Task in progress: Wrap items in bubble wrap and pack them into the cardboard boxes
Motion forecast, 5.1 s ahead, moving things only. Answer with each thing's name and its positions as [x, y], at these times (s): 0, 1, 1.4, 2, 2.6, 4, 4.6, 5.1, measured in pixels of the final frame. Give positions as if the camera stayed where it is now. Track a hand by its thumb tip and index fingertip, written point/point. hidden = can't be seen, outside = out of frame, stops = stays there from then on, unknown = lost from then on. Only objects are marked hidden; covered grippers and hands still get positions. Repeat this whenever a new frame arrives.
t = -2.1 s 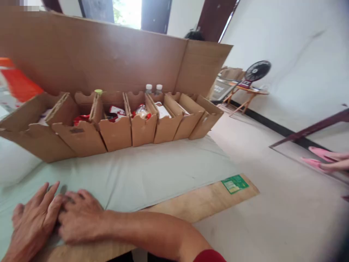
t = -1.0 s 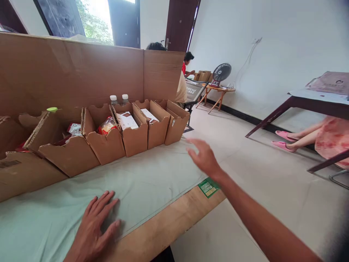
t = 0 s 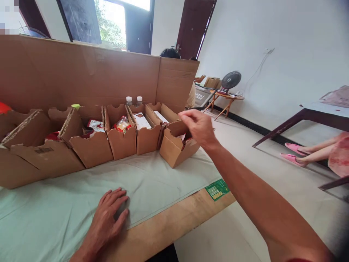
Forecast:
cardboard box with red snack packets: [179, 144] [170, 147] [170, 143] stops
long bubble wrap strip: hidden hidden hidden outside outside [23, 223] outside outside
square bubble wrap sheet: hidden hidden hidden hidden hidden outside outside [39, 209]
left hand: [125, 208]/[129, 199] [125, 209]/[130, 199] [124, 225]/[131, 206] [129, 260]/[129, 241] outside outside outside [68, 238]/[65, 226]
right hand: [184, 117]/[180, 119] [195, 152]/[187, 150] [171, 201]/[165, 189] [107, 209]/[99, 199] [74, 206]/[71, 208] [63, 223]/[64, 219] [70, 217]/[67, 213] [69, 197]/[74, 179]

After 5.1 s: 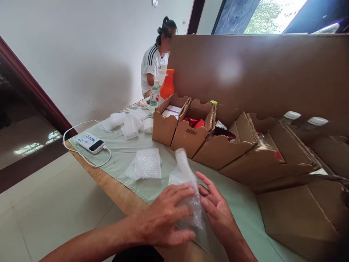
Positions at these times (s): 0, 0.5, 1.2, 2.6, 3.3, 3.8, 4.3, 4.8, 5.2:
long bubble wrap strip: [146, 164] [145, 151] [122, 134] stops
square bubble wrap sheet: [185, 186] [202, 189] [224, 238] [220, 246] [208, 242] [208, 237] [214, 241] [213, 245] [213, 245]
left hand: [193, 230]/[193, 217] [137, 156]/[141, 150] [192, 198]/[187, 170] [186, 194]/[186, 177] [204, 235]/[205, 205] [205, 224]/[205, 197] outside/[206, 236] outside/[194, 247] outside/[184, 255]
right hand: [203, 194]/[194, 173] [211, 188]/[206, 180] [226, 220]/[215, 209] [255, 235]/[249, 210] [217, 237]/[222, 214] [215, 222]/[218, 201] outside/[212, 238] outside outside

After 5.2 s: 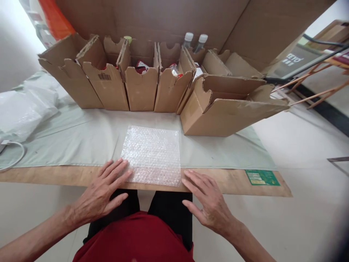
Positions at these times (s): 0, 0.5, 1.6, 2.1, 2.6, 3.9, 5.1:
square bubble wrap sheet: [153, 156] [151, 158] [153, 147] [156, 147] [153, 149] stops
left hand: [125, 190]/[134, 172] [133, 185]/[139, 171] [129, 146]/[127, 130] [144, 161]/[146, 146] [130, 143]/[129, 144] [143, 160]/[148, 150] [146, 146]/[146, 138]
right hand: [183, 196]/[179, 180] [183, 181]/[176, 183] [179, 145]/[183, 133] [175, 148]/[168, 142] [178, 145]/[176, 146] [164, 167]/[166, 142] [160, 145]/[156, 141]

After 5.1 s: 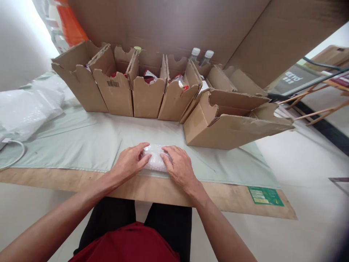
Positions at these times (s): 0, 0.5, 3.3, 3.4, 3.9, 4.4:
cardboard box with red snack packets: [233, 122] [233, 122] [246, 114] [247, 114] [255, 111] [246, 131]
square bubble wrap sheet: [155, 158] [157, 154] hidden hidden [267, 107] [264, 128]
left hand: [148, 154]/[149, 146] [148, 152]/[143, 143] [225, 127]/[232, 130] [225, 127]/[232, 130] [213, 129]/[228, 100] [210, 140]/[207, 118]
right hand: [163, 154]/[159, 149] [164, 161]/[159, 151] [237, 125]/[233, 124] [241, 123]/[233, 121] [328, 113]/[310, 110] [264, 145]/[255, 138]

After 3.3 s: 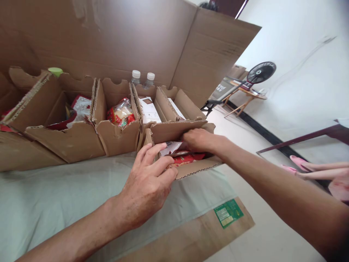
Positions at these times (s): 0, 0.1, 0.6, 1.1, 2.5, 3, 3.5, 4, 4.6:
cardboard box with red snack packets: [185, 153] [186, 152] [190, 158] [187, 170] [150, 160] [189, 171] [215, 179] [207, 133] [200, 123]
square bubble wrap sheet: hidden hidden [199, 154] [204, 167] [165, 168] hidden hidden hidden hidden
left hand: [168, 172]/[176, 173] [168, 172]/[176, 173] [154, 181]/[156, 153] [156, 190]/[149, 160] unknown
right hand: [187, 147]/[184, 145] [189, 145]/[183, 142] [246, 141]/[234, 136] [209, 178]/[202, 164] [218, 182]/[192, 151] unknown

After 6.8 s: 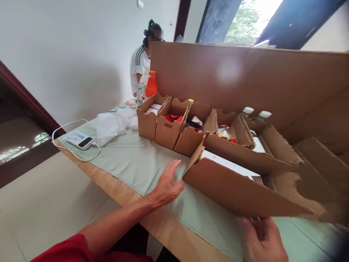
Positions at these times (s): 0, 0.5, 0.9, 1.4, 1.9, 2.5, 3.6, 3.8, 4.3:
cardboard box with a white carton: [245, 182] [237, 180] stops
long bubble wrap strip: [109, 127] [108, 124] [113, 148] [154, 235] [189, 208] [213, 212] [197, 208] [193, 206] [195, 212]
left hand: [177, 179]/[178, 160] [110, 133]/[112, 131] [126, 161]/[131, 161] [142, 194]/[146, 199] [147, 173]/[148, 163] [167, 185]/[173, 177] [173, 202]/[180, 195] [150, 190]/[156, 179] [150, 183]/[148, 180]

